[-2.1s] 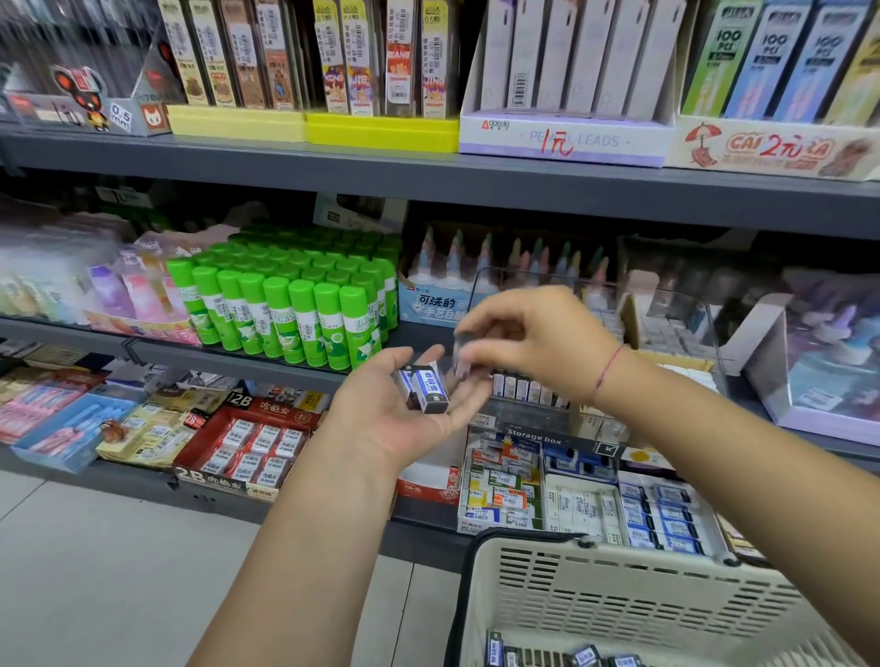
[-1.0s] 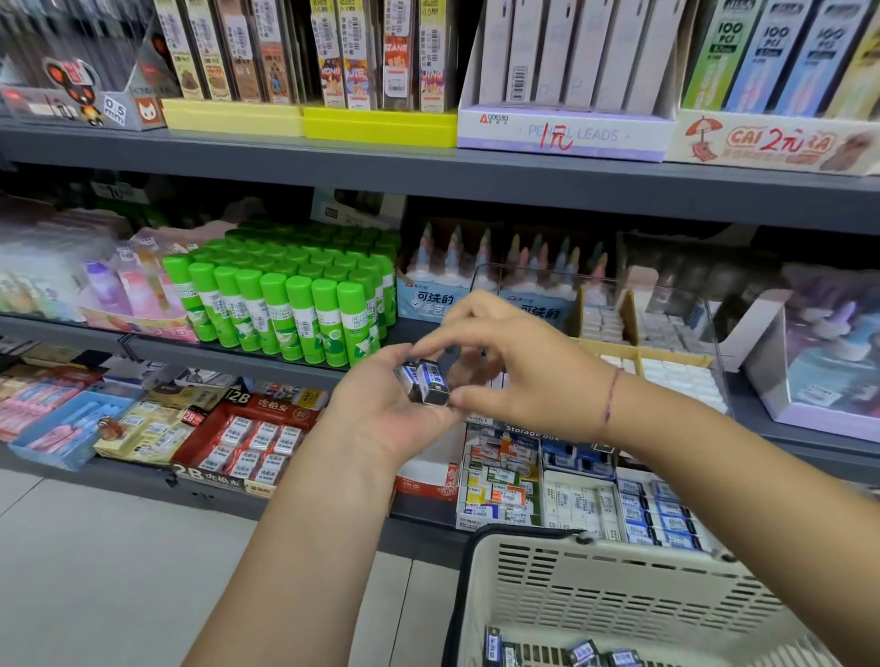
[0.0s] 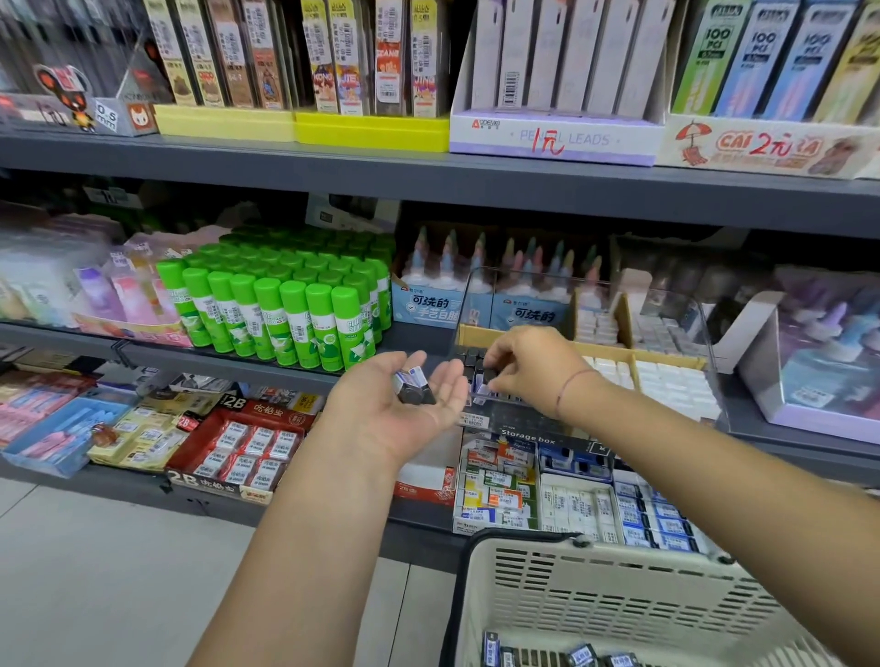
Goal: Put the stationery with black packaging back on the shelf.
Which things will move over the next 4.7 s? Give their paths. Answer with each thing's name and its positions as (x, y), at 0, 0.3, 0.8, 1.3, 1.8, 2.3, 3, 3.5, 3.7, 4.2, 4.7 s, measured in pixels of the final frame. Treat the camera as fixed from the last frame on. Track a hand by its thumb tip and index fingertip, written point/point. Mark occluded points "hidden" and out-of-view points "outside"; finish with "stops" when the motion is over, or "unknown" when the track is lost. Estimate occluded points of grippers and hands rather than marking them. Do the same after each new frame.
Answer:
small black eraser with blue-white label: (421, 384) (430, 382) (458, 386) (516, 374) hidden hidden hidden hidden hidden hidden hidden
small black eraser with blue-white label: (407, 385) (415, 386) (435, 397) (408, 394) (423, 380) (453, 367) (505, 384) hidden hidden hidden hidden
bunch of small black erasers: hidden hidden hidden hidden hidden hidden hidden hidden outside outside (570, 661)
left hand: (417, 353)/(440, 351) (426, 352)/(456, 350) (472, 365)/(479, 362) (406, 374)/(437, 364) (426, 363)/(437, 360) (458, 348)/(468, 361) (447, 377)/(449, 375) (445, 375)/(457, 382) (438, 402)/(435, 412) (495, 593)/(469, 528) (499, 594)/(471, 532)
right hand: (485, 384)/(482, 367) (478, 380)/(476, 373) (461, 406)/(442, 376) (514, 371)/(512, 360) (491, 383)/(487, 376) (470, 403)/(450, 353) (505, 387)/(509, 372) (504, 391)/(513, 377) (522, 371)/(536, 367) outside/(620, 637) outside/(576, 638)

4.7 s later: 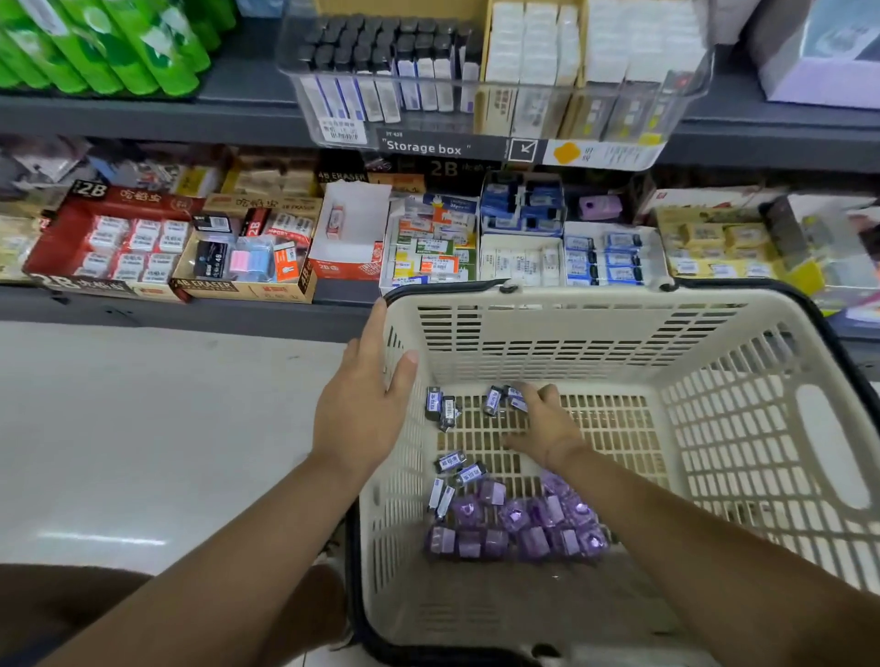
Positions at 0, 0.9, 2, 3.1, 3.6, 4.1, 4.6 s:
bunch of small black erasers: (506, 400) (450, 414) (486, 417) (472, 294) (386, 302) (403, 304) (412, 312)
small cluster of black erasers: (459, 468) (459, 468) (459, 468) (459, 468) (459, 468) (461, 462) (518, 320)
left hand: (409, 344)/(376, 288) (410, 345)/(377, 289) (414, 347)/(384, 294) (448, 236)/(505, 240) (379, 255)/(416, 257) (393, 260)/(426, 266) (394, 265)/(435, 265)
right hand: (499, 438)/(515, 384) (442, 441)/(446, 388) (483, 434)/(475, 403) (554, 251)/(546, 228) (471, 485)/(455, 441) (479, 465)/(451, 437) (505, 351)/(520, 329)

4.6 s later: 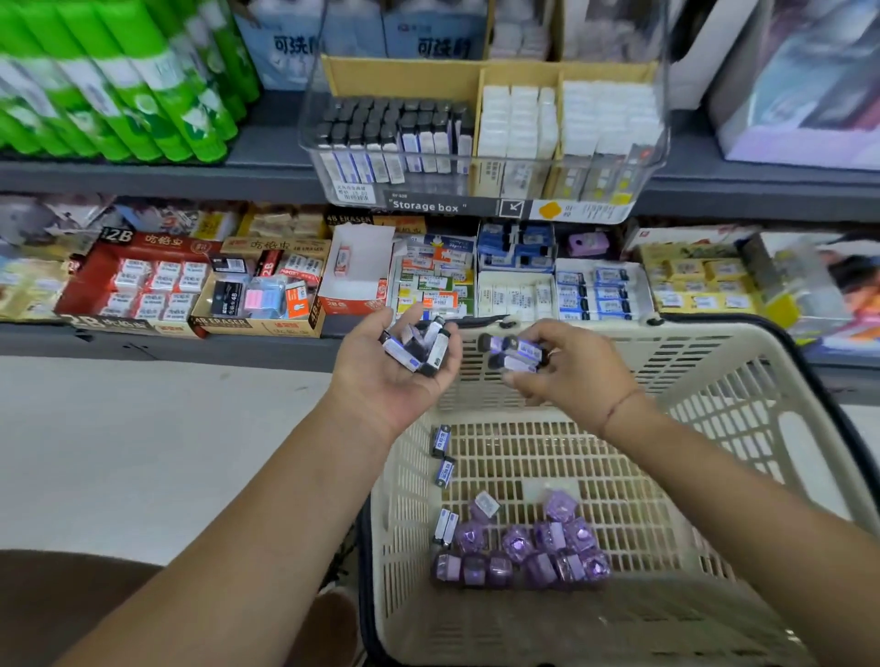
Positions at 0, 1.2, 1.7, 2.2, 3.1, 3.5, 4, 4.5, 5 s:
bunch of small black erasers: (417, 347) (238, 93) (234, 72) (253, 89) (304, 96) (283, 88) (306, 93) (364, 111) (388, 131)
small black eraser with blue-white label: hidden (239, 107) (233, 88) (253, 105) (439, 23) (421, 123) hidden hidden hidden
left hand: (400, 304)/(437, 304) (200, 45)/outside (190, 16)/outside (211, 24)/outside (274, 37)/(313, 10) (250, 29)/outside (274, 32)/(313, 4) (343, 40)/(385, 27) (354, 56)/(421, 52)
right hand: (503, 381)/(516, 361) (429, 97)/(429, 71) (403, 144)/(400, 128) (404, 92)/(399, 60) (438, 8)/outside (417, 117)/(408, 92) (417, 143)/(414, 115) (354, 33)/(328, 0) (366, 92)/(340, 53)

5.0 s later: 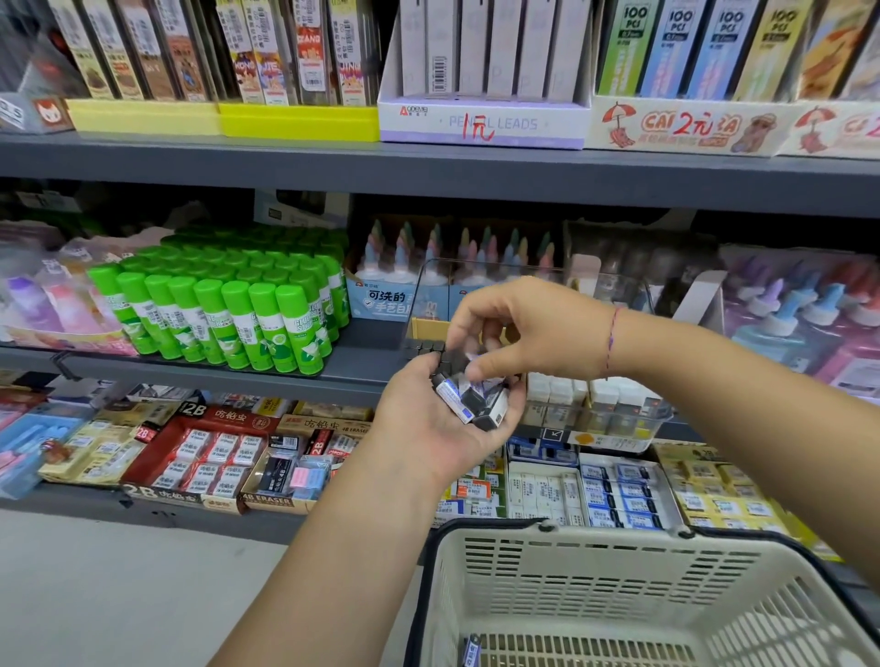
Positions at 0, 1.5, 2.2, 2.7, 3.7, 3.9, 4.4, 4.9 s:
bunch of small black erasers: (470, 393) (459, 389) (462, 401) (424, 388) (425, 388) (425, 389) (450, 395) (455, 400)
small black eraser with blue-white label: hidden (483, 374) (472, 352) hidden hidden hidden hidden hidden
small black eraser with blue-white label: hidden hidden (479, 394) (438, 380) (440, 379) (441, 380) (465, 387) (476, 383)
small black eraser with blue-white label: hidden hidden (483, 409) (445, 392) (446, 393) (446, 393) (469, 402) (469, 409)
left hand: (451, 345)/(498, 350) (452, 343)/(489, 342) (454, 351)/(498, 368) (412, 344)/(453, 359) (413, 343)/(456, 357) (411, 345)/(456, 355) (432, 351)/(480, 364) (440, 356)/(488, 371)
right hand: (463, 376)/(448, 352) (460, 404)/(433, 365) (475, 347)/(466, 328) (497, 381)/(495, 364) (486, 390)/(493, 380) (496, 367)/(499, 363) (475, 339)/(472, 338) (487, 379)/(473, 360)

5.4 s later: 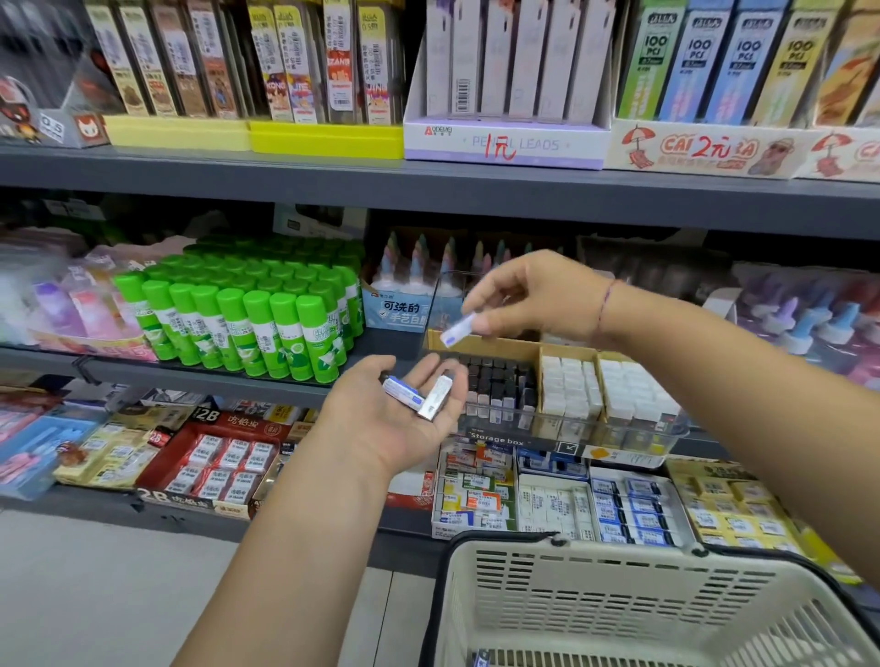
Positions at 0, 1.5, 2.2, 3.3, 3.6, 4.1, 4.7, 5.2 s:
bunch of small black erasers: (418, 395) (380, 400) (367, 400) (382, 398) (422, 387) (462, 366) hidden hidden
small black eraser with blue-white label: (436, 396) (400, 399) (417, 358) hidden hidden hidden hidden hidden
left hand: (404, 351)/(454, 358) (362, 355)/(406, 357) (349, 363)/(396, 363) (374, 365)/(416, 370) (429, 345)/(449, 355) (393, 335)/(411, 367) (411, 352)/(410, 378) (410, 358)/(413, 382)
right hand: (470, 330)/(466, 318) (402, 406)/(385, 383) (427, 348)/(410, 342) (437, 360)/(434, 368) (411, 372)/(389, 349) (454, 368)/(466, 355) (436, 389)/(431, 367) (453, 383)/(443, 379)

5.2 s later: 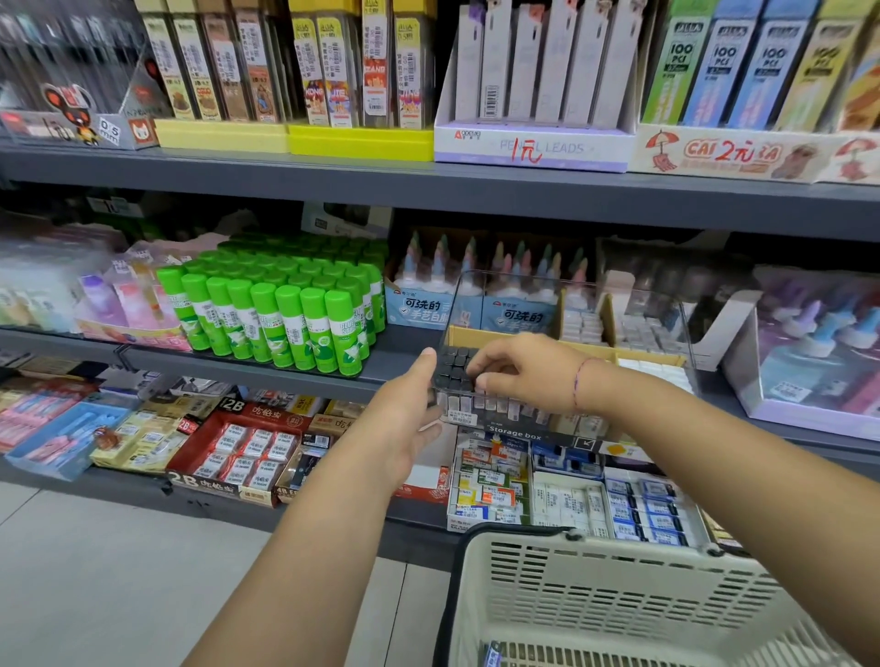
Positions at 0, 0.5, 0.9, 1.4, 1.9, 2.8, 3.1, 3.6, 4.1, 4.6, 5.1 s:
handful of small black erasers: hidden outside outside outside outside outside outside (578, 625) (616, 481) (568, 436) (437, 394)
small black eraser with blue-white label: hidden hidden hidden hidden hidden hidden hidden hidden hidden (575, 403) (514, 374)
left hand: (434, 352)/(435, 376) (468, 490)/(462, 496) (491, 570)/(462, 522) (490, 574)/(461, 524) (491, 574)/(461, 524) (491, 575)/(460, 525) (491, 576)/(460, 525) (504, 541)/(491, 517) (569, 426)/(625, 436) (572, 377)/(590, 394) (441, 340)/(462, 364)
right hand: (475, 377)/(464, 374) (580, 554)/(569, 546) outside outside outside/(508, 650) outside/(485, 649) outside/(483, 647) (539, 632)/(543, 576) (557, 490)/(552, 418) (565, 391)/(551, 373) (505, 372)/(504, 352)

